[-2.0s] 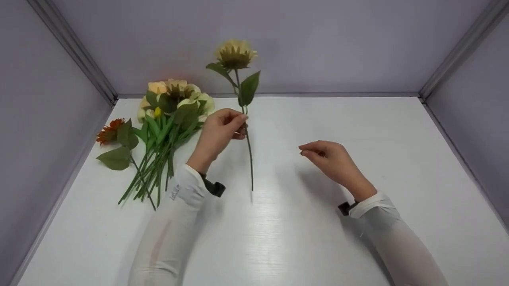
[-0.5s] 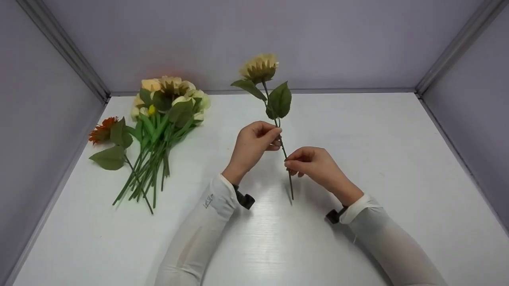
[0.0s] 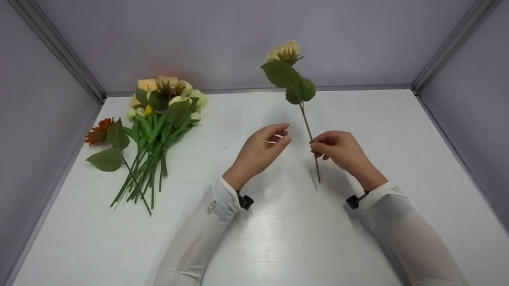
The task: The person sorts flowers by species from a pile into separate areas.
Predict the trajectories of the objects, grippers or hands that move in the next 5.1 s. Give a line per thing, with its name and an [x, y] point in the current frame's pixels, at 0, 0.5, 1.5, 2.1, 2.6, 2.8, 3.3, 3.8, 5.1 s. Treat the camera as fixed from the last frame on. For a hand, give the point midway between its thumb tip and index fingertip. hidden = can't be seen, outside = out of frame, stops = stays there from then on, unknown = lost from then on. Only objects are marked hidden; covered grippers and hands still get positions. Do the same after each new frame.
cream sunflower: [303, 111] [387, 112] [401, 124] stops
orange sunflower: [122, 157] [122, 157] [122, 157] [122, 157] [122, 157] [122, 157] [122, 157] [123, 158] [117, 107]
left hand: [290, 132] [327, 174] unknown
right hand: [311, 144] [387, 140] [406, 149] [401, 134] [340, 135] [315, 143] [274, 163] [257, 173] [264, 165]

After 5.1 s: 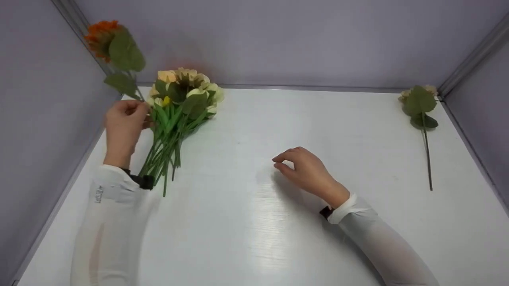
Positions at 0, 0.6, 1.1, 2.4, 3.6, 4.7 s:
orange sunflower: [141, 96] [269, 101] [276, 106] [412, 125] [407, 133] [406, 129]
left hand: [151, 104] [273, 116] [281, 120] [358, 196] unknown
right hand: [276, 163] [286, 154] [286, 154] [413, 156] [419, 166] [320, 152]

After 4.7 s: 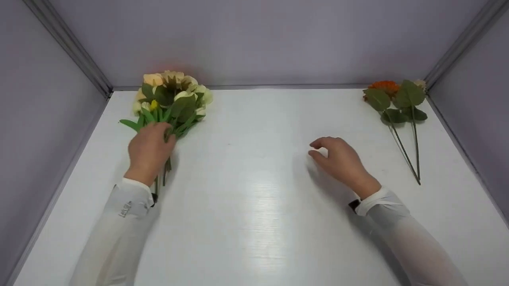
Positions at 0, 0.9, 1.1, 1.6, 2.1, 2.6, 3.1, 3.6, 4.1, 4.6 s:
white tulip: [165, 133] [158, 137] [158, 137] [161, 125] [240, 104] [255, 107] [273, 107] [335, 120] [335, 128] [333, 128]
left hand: [177, 132] [152, 147] [150, 146] [164, 126] [243, 113] [260, 117] [271, 118] [301, 151] [305, 162] [304, 163]
right hand: [310, 149] [246, 173] [246, 172] [255, 158] [264, 147] [267, 150] [286, 146] [340, 148] [343, 152] [340, 153]

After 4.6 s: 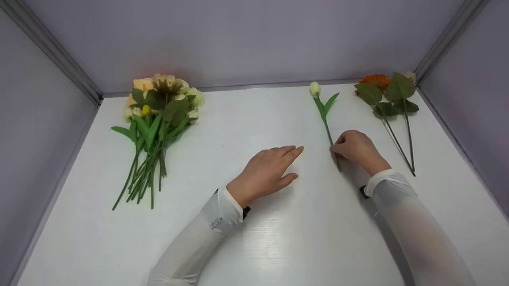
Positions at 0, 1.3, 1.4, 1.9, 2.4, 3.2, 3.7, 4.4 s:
cream sunflower: [161, 119] [161, 119] [161, 119] [161, 119] [164, 120] [179, 108] [236, 107] [244, 110]
left hand: [300, 161] [188, 129] [173, 129] [162, 137] [165, 137] [186, 112] [240, 115] [252, 120]
right hand: [335, 149] [280, 146] [269, 151] [250, 168] [254, 168] [259, 158] [261, 151] [264, 151]

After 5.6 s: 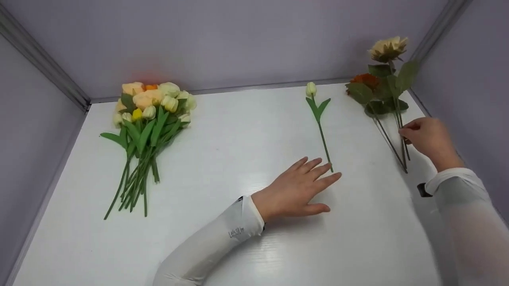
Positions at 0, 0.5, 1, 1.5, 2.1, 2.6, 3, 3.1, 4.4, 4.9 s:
cream sunflower: [397, 100] [394, 111] stops
white tulip: [139, 153] [139, 153] [139, 153] [139, 153] [139, 153] [139, 153] [140, 155] [139, 156] [243, 114] [243, 108]
right hand: [396, 132] [399, 144] [400, 143] [367, 122] [295, 144] [256, 162] [239, 177] [241, 176] [262, 144] [263, 150]

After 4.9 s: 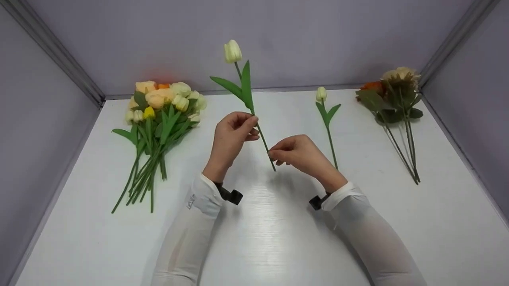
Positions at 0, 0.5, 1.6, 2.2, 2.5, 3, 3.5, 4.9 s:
white tulip: [252, 110] [258, 111] [322, 128] stops
pale yellow tulip: [162, 141] [162, 141] [162, 141] [162, 141] [162, 141] [162, 141] [161, 144] [189, 118]
left hand: [257, 119] [262, 120] [309, 187] [306, 186] [292, 171] [192, 143] [161, 151] [192, 121]
right hand: [270, 153] [272, 152] [330, 154] [330, 152] [328, 142] [295, 147] [247, 169] [260, 156]

